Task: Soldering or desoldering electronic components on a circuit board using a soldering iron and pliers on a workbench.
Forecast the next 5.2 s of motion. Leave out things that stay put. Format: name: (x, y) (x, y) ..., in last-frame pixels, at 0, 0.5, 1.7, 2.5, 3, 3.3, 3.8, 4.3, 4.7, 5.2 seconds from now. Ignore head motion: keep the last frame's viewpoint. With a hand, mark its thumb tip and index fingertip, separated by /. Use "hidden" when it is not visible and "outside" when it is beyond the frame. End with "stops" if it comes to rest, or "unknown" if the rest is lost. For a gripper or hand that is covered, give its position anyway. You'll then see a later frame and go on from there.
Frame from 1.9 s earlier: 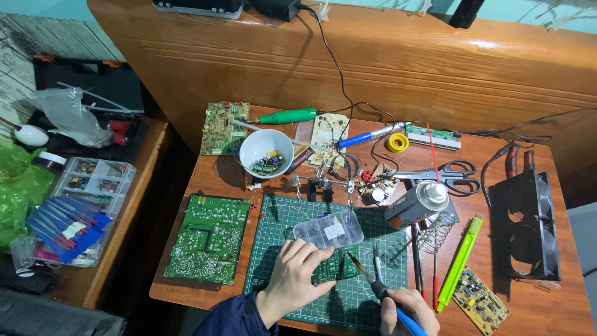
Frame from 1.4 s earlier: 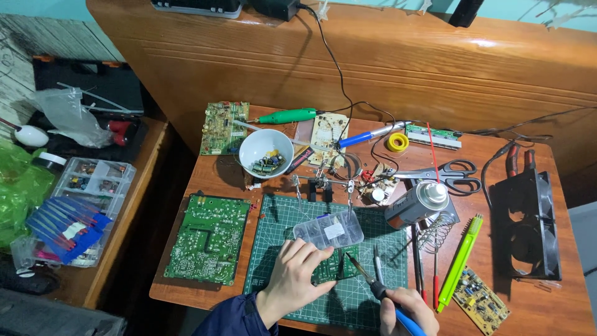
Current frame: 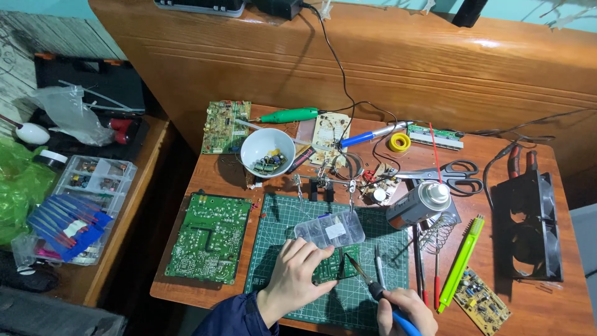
right hand: (382, 297)/(382, 293) (386, 296)/(386, 293) (388, 296)/(388, 292) (387, 296)/(387, 291) (391, 294)/(391, 291) stops

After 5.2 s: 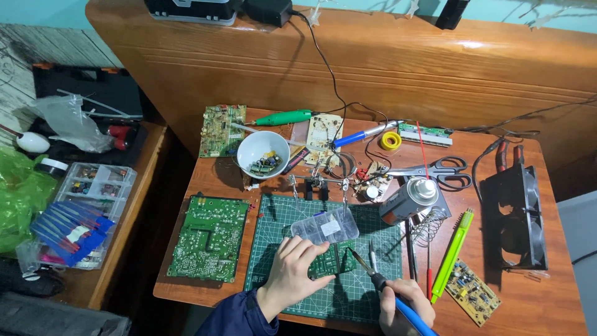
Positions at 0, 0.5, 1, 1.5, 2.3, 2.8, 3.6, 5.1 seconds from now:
blue-handled soldering iron: (381, 283) (380, 281) (382, 283) (376, 282) (377, 281) (373, 282) (370, 282) (401, 312)
right hand: (386, 286)/(386, 284) (387, 285)/(387, 284) (388, 286)/(388, 284) (382, 287)/(384, 282) (382, 285)/(385, 281) (378, 288)/(380, 282) (374, 288)/(376, 285) (412, 312)/(409, 319)

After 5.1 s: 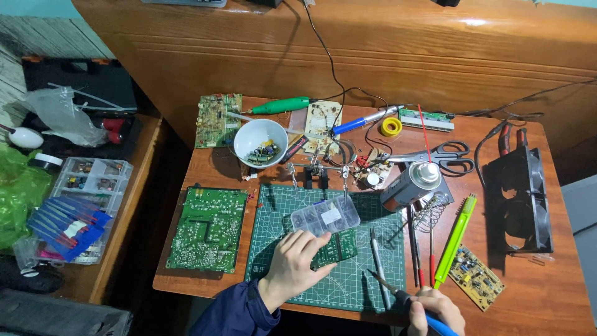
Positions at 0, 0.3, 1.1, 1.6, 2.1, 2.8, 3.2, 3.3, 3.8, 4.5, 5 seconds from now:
blue-handled soldering iron: (404, 299) (407, 301) (405, 293) (406, 284) (410, 297) (404, 307) (406, 292) (392, 280) (378, 273) stops
right hand: (415, 299)/(412, 306) (420, 299)/(415, 304) (403, 307)/(409, 295) (394, 298)/(404, 289) (402, 313)/(413, 299) (407, 314)/(410, 307) (412, 299)/(413, 291) (396, 290)/(400, 279) (381, 277)/(384, 271) stops

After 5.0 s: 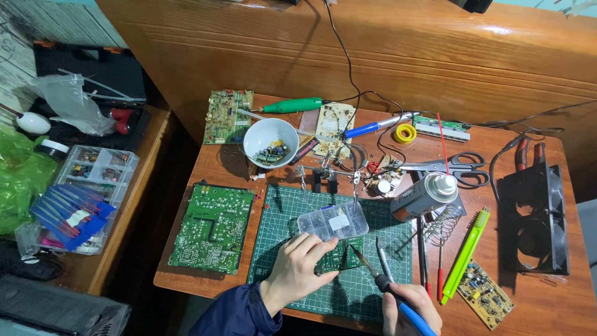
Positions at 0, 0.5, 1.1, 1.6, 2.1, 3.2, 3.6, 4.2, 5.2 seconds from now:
right hand: (388, 290)/(391, 283) (391, 290)/(394, 285) (387, 290)/(390, 284) (388, 290)/(391, 284) (386, 291)/(390, 284) (389, 291)/(392, 285) (386, 292)/(390, 285) (384, 297)/(389, 289) (376, 298)/(380, 290)

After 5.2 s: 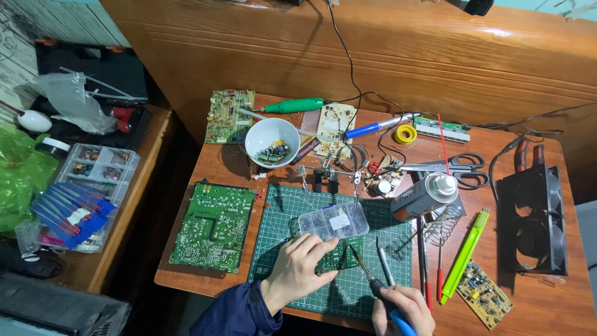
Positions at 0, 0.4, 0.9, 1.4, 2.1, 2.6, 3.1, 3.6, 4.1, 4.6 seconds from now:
right hand: (376, 297)/(380, 289) (381, 298)/(386, 289) (381, 296)/(387, 288) (382, 295)/(388, 287) (384, 292)/(388, 285) (385, 293)/(389, 286) (386, 291)/(389, 286) stops

